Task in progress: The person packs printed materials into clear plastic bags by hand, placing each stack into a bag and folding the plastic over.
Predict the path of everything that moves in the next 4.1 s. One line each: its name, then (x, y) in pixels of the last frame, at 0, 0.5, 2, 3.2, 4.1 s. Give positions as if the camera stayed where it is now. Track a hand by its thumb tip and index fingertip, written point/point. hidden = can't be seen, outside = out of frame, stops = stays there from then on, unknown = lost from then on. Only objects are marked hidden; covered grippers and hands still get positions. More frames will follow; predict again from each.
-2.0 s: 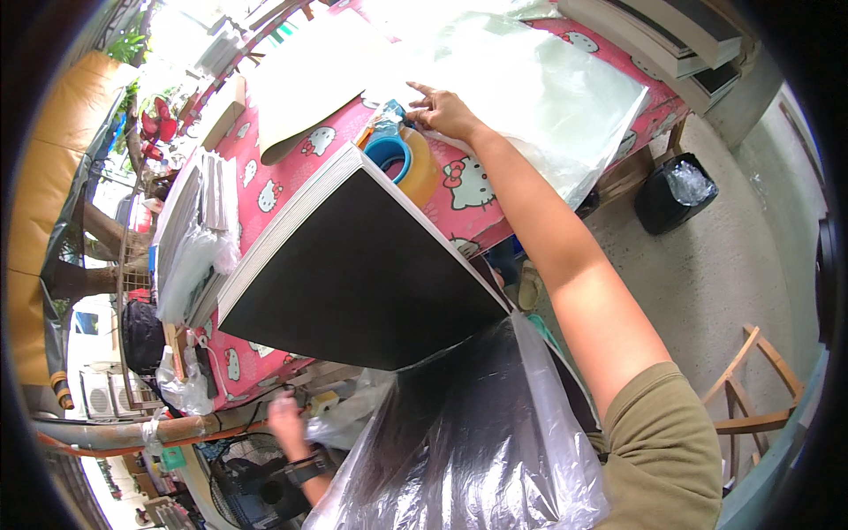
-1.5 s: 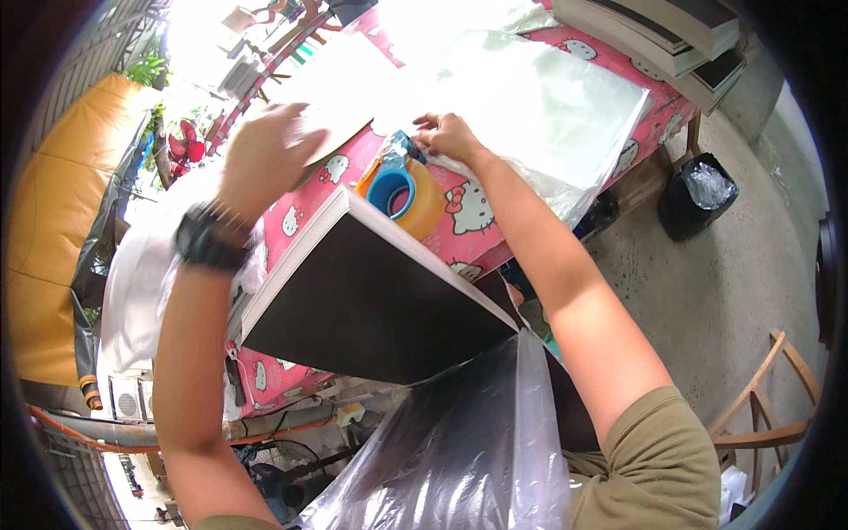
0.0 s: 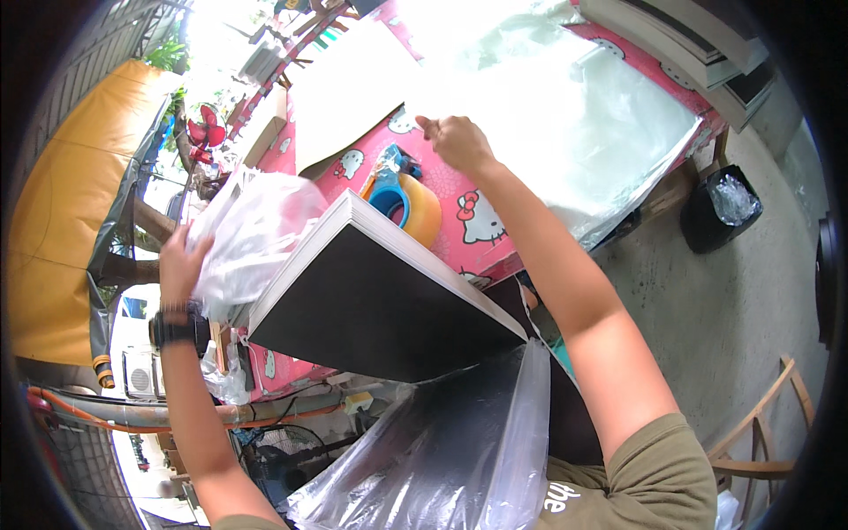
tape roll in blue dispenser: (404, 203) (406, 197) (393, 181) (360, 179) (360, 179)
clear plastic bag: (254, 238) (310, 388) (346, 446) (308, 405) (318, 383)
left hand: (210, 238)/(192, 223) (291, 427)/(283, 421) (301, 408)/(295, 399) (275, 372)/(295, 341) (294, 362)/(293, 345)
right hand: (419, 122)/(430, 136) (398, 174)/(422, 161) (437, 200)/(423, 179) (307, 352)/(311, 346) (349, 302)/(333, 318)

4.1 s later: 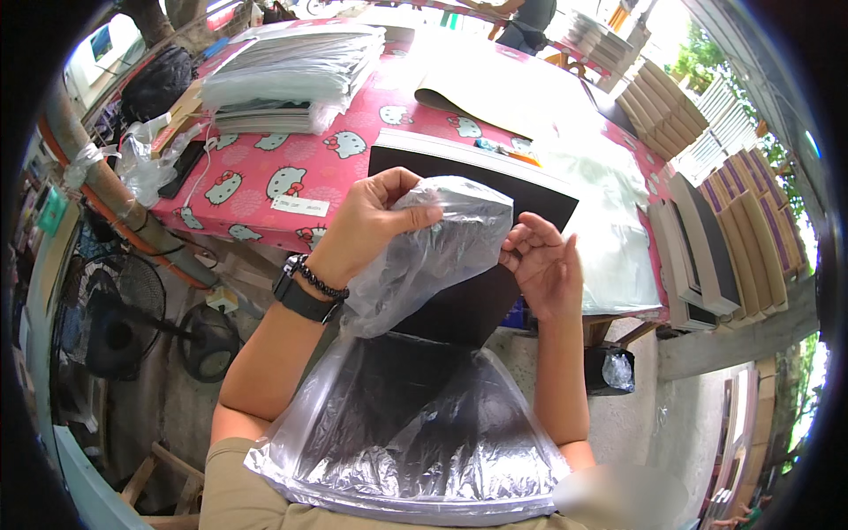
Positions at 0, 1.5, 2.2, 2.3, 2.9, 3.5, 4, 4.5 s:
clear plastic bag: (427, 249) (461, 291) (410, 301) (417, 313) (483, 325) (491, 220) (473, 298) (407, 356)
thin set of black-and-white sheets: hidden hidden hidden hidden hidden (481, 237) (466, 300) (407, 357)
left hand: (442, 212)/(437, 198) (464, 257)/(459, 279) (247, 203)/(304, 190) (261, 209)/(331, 218) (297, 290)/(335, 298) (361, 176)/(359, 139) (341, 247)/(353, 242) (346, 322)/(348, 314)
right hand: (559, 227)/(518, 220) (520, 248)/(509, 258) (521, 303)/(501, 315) (524, 362)/(492, 355) (589, 320)/(547, 287) (570, 238)/(578, 206) (569, 294)/(559, 280) (485, 345)/(486, 339)

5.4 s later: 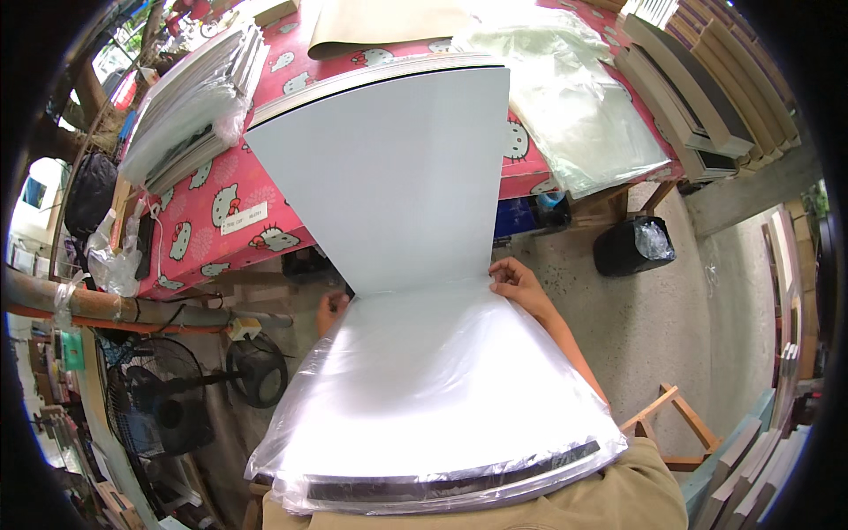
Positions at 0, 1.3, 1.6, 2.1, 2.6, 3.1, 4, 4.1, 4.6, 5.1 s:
clear plastic bag: (431, 391) (408, 416) stops
thin set of black-and-white sheets: (431, 394) (409, 419) stops
clear plastic bag: hidden (507, 141) (397, 273) (371, 280) (411, 338) (428, 248) (394, 233) (392, 237) (393, 251) (485, 188)
left hand: (346, 295)/(339, 287) (399, 326)/(369, 233) (349, 263)/(343, 258) (302, 290)/(302, 286) (372, 397)/(377, 372) (418, 261)/(403, 218) (390, 203)/(403, 197) (391, 206)/(407, 204) (381, 222)/(386, 209) (258, 257)/(255, 241)
right hand: (494, 287)/(493, 274) (453, 244)/(438, 230) (402, 204)/(393, 166) (463, 260)/(456, 237) (466, 351)/(450, 335) (418, 216)/(403, 193) (414, 209)/(421, 216) (413, 216)/(421, 228) (420, 211)/(425, 205) (669, 143)/(663, 128)

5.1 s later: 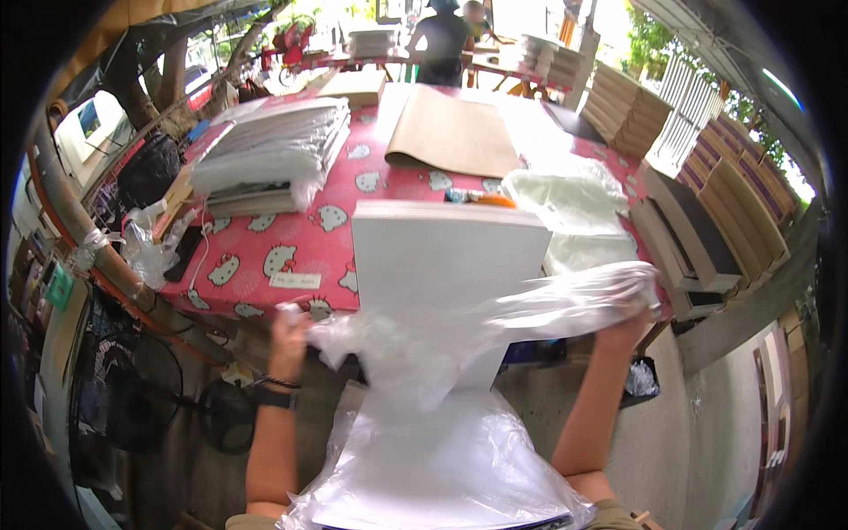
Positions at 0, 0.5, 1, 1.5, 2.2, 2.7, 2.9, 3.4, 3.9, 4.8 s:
clear plastic bag: (510, 315) (340, 298) (394, 366) (457, 360) (374, 356) (495, 365) (458, 346) (446, 364) (463, 331) (451, 298)
crumpled clear plastic bag: hidden hidden hidden hidden hidden hidden hidden hidden (304, 270) (321, 324)
left hand: (296, 318)/(297, 304) (437, 397)/(442, 337) (285, 315)/(293, 280) (329, 354)/(354, 351) (263, 309)/(292, 313) (343, 392)/(364, 374) (331, 316)/(348, 307) (322, 284)/(344, 261) (327, 273)/(336, 243) (313, 250)/(322, 248)
right hand: (650, 288)/(647, 278) (451, 323)/(448, 344) (586, 351)/(538, 360) (551, 287)/(531, 288) (483, 410)/(455, 387) (565, 427)/(493, 398) (573, 476)/(480, 451) (631, 311)/(529, 268) (613, 304)/(581, 288) (576, 267)/(572, 248)

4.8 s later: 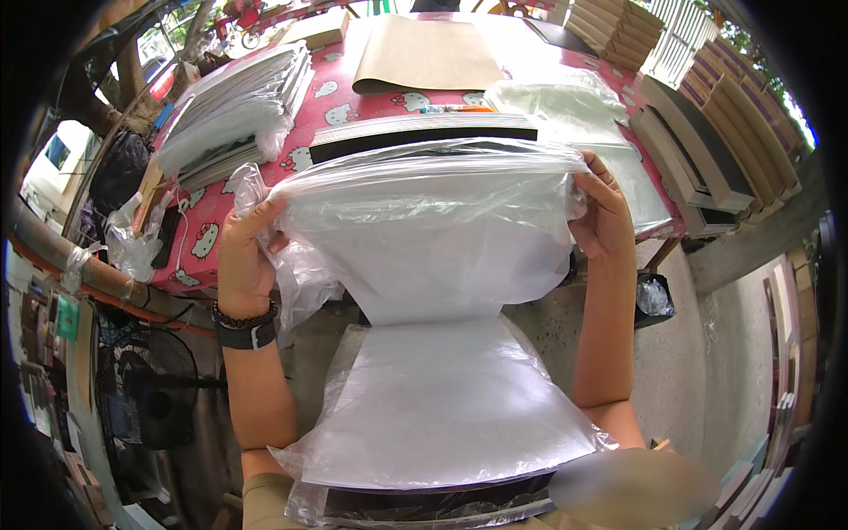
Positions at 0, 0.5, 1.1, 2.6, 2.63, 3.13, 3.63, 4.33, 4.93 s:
thick stack of black-faced sheets: (424, 134) (424, 134) (424, 134) (424, 134) (424, 134) (419, 205) (659, 230) (526, 240) (443, 240)
plastic-wrapped bundle of black sheets: (431, 505) (431, 505) (431, 505) (438, 437) (437, 436) (444, 412) (431, 344) (394, 234) (340, 220)
clear plastic bag: (431, 219) (428, 233) (434, 231) (443, 437) (442, 436) (449, 412) (441, 343) (399, 231) (343, 223)
set of white-and-black sheets: (431, 232) (429, 241) (434, 235) (447, 438) (446, 437) (453, 413) (445, 343) (405, 232) (349, 222)
crumpled clear plastic bag: (294, 272) (322, 310) (337, 301) (318, 321) (314, 322) (317, 370) hidden hidden hidden
left hand: (272, 195)/(282, 191) (296, 228)/(313, 226) (340, 276)/(346, 284) (359, 345)/(361, 337) (354, 345)/(353, 337) (366, 388)/(372, 375) (324, 334)/(354, 323) (393, 333)/(377, 313) (349, 307)/(341, 290)
right hand: (576, 172)/(568, 151) (563, 212)/(548, 189) (532, 264)/(526, 258) (475, 326)/(466, 315) (479, 323)/(470, 313) (498, 175)/(507, 156) (752, 298)/(764, 281) (650, 236)/(670, 212) (550, 222)/(562, 194)

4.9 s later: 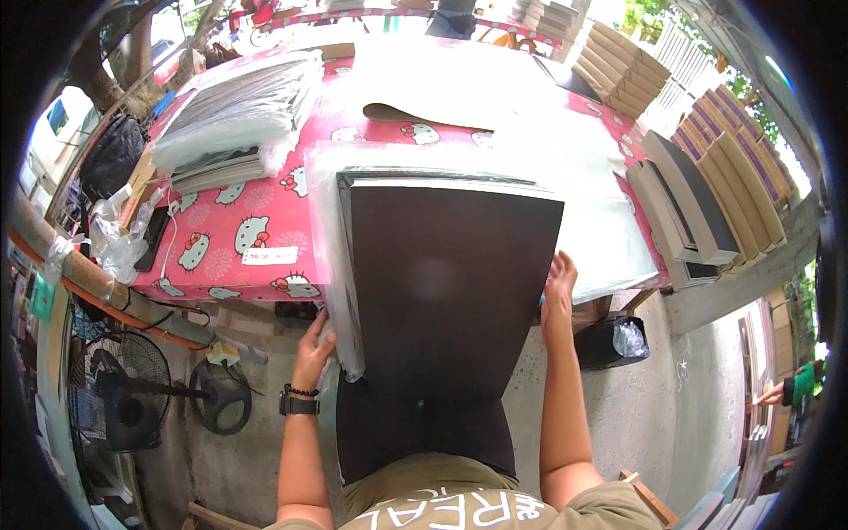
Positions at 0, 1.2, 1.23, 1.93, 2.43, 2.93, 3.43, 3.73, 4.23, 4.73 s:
thick stack of black-faced sheets: (444, 285) (430, 258) (429, 261) (436, 280) stops
plastic-wrapped bundle of black sheets: (339, 252) (420, 149) (417, 152) (420, 170) (426, 194) stops
crumpled clear plastic bag: hidden hidden hidden (348, 369) (413, 342) (427, 383) (442, 374) (446, 377) (449, 373) (399, 388)
left hand: (340, 340)/(331, 320) (371, 342)/(353, 311) (369, 344)/(351, 311) (343, 343)/(362, 332) (419, 357)/(425, 328) (422, 356)/(418, 346) (427, 370)/(420, 343) (431, 365)/(428, 345) (434, 346)/(437, 355) (289, 331)/(318, 320)
right hand: (551, 277)/(562, 248) (476, 333)/(485, 304) (475, 336)/(485, 305) (388, 520)/(359, 506) (430, 361)/(432, 348) (463, 358)/(455, 358) (472, 332)/(464, 324) (458, 345)/(455, 337) (486, 339)/(468, 355) (513, 381)/(505, 377)

